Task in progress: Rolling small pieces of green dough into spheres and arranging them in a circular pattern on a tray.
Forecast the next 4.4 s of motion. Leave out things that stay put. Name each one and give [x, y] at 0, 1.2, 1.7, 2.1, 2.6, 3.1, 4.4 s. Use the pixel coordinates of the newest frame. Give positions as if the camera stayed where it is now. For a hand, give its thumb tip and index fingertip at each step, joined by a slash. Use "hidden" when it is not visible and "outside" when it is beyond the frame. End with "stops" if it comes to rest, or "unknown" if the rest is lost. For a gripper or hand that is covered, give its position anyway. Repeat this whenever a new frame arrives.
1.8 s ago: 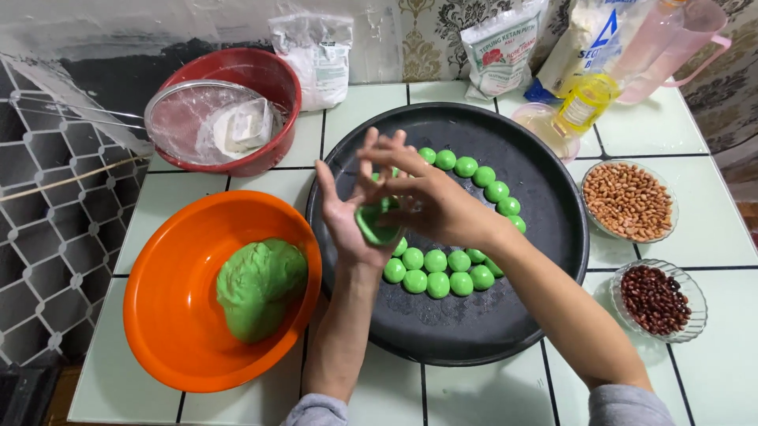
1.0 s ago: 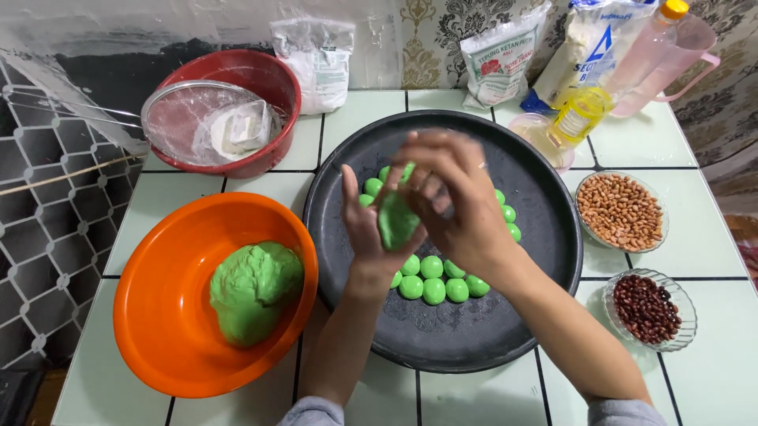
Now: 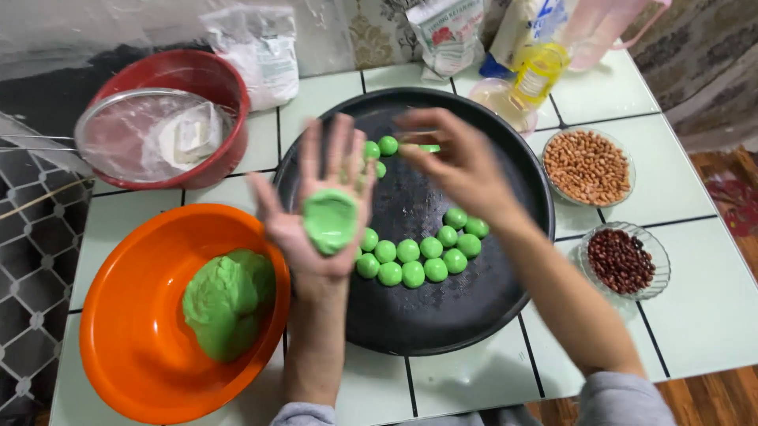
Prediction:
small piece of green dough: [330, 220] [311, 218] [364, 221] [361, 224] [355, 223] stops
left hand: [254, 178]/[315, 122] [256, 167]/[294, 129] [324, 166]/[368, 140] [324, 166]/[368, 141] [308, 165]/[354, 138] [298, 166]/[341, 139] [309, 169]/[353, 138]
right hand: [414, 150]/[407, 125] [577, 179]/[570, 172] [399, 225]/[386, 219] [377, 227]/[353, 217] [429, 192]/[404, 185] [600, 188]/[581, 184] [359, 214]/[353, 220]

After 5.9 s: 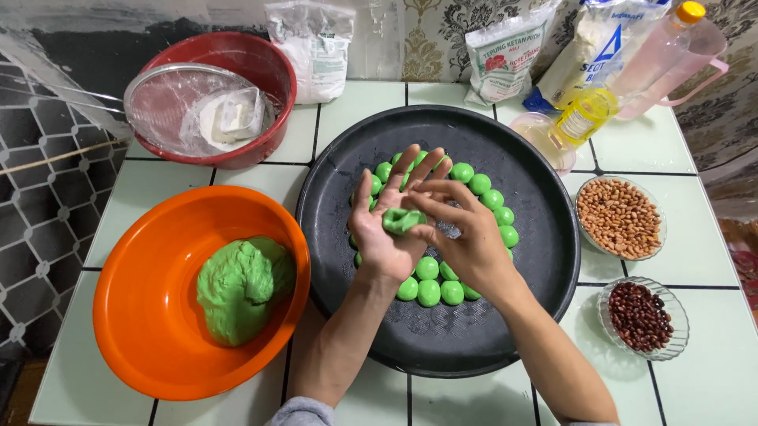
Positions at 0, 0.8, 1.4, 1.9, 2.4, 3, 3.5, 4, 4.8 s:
small piece of green dough: [403, 221] [394, 222] [400, 231] [405, 238] [404, 232] [395, 232] [391, 231] [398, 233] [391, 223]
left hand: [363, 172]/[414, 148] [358, 169]/[413, 153] [360, 172]/[434, 148] [356, 162]/[439, 153] [358, 161]/[433, 155] [347, 163]/[414, 150] [341, 163]/[399, 150] [349, 163]/[415, 154] [347, 165]/[394, 150]
right hand: [409, 230]/[408, 198] [419, 230]/[398, 219] [416, 249]/[409, 242] [425, 236]/[414, 240] [436, 231]/[412, 219] [416, 236]/[407, 219] [409, 240]/[395, 226] [422, 235]/[399, 225] [394, 236]/[390, 225]

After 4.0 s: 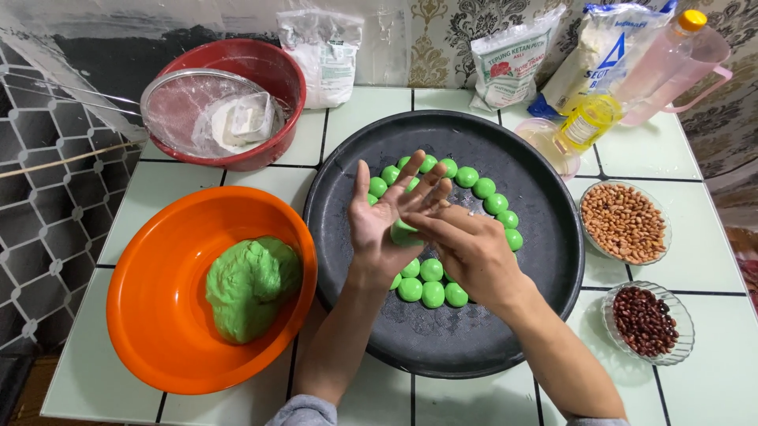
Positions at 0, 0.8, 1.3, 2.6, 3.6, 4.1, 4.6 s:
left hand: [357, 164]/[421, 156] [355, 166]/[401, 152] [353, 167]/[410, 152] [372, 169]/[428, 161] [360, 178]/[413, 159] [348, 176]/[394, 155] [348, 178]/[395, 157]
right hand: [427, 233]/[405, 223] [399, 234]/[396, 224] [411, 233]/[401, 235] [428, 232]/[419, 231] [410, 238]/[405, 211] [420, 233]/[410, 216] [423, 230]/[414, 211]

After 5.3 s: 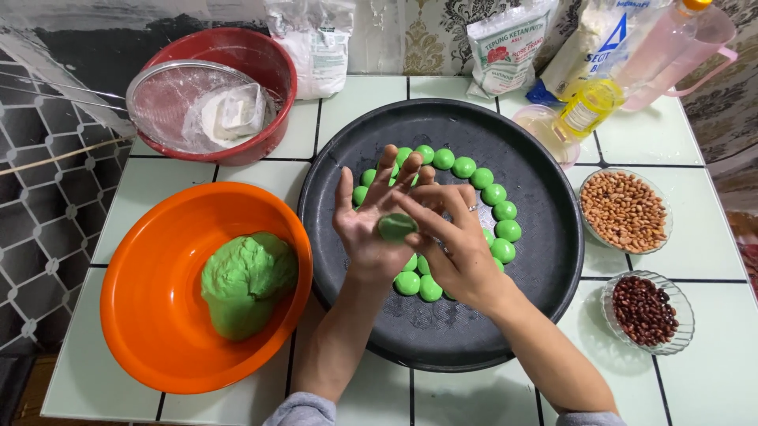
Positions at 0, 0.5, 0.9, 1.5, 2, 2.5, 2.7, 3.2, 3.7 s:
left hand: [344, 170]/[389, 152] [356, 168]/[407, 153] [361, 170]/[415, 157] [358, 170]/[407, 155] [359, 166]/[409, 153] [362, 169]/[413, 149] [385, 192]/[431, 154] [381, 221]/[416, 146] [393, 248]/[424, 165]
right hand: [406, 229]/[392, 198] [430, 239]/[391, 224] [417, 245]/[404, 244] [441, 223]/[404, 225] [411, 230]/[402, 215] [436, 213]/[426, 186] [415, 242]/[421, 166] [444, 322]/[452, 218] [450, 295]/[475, 188]

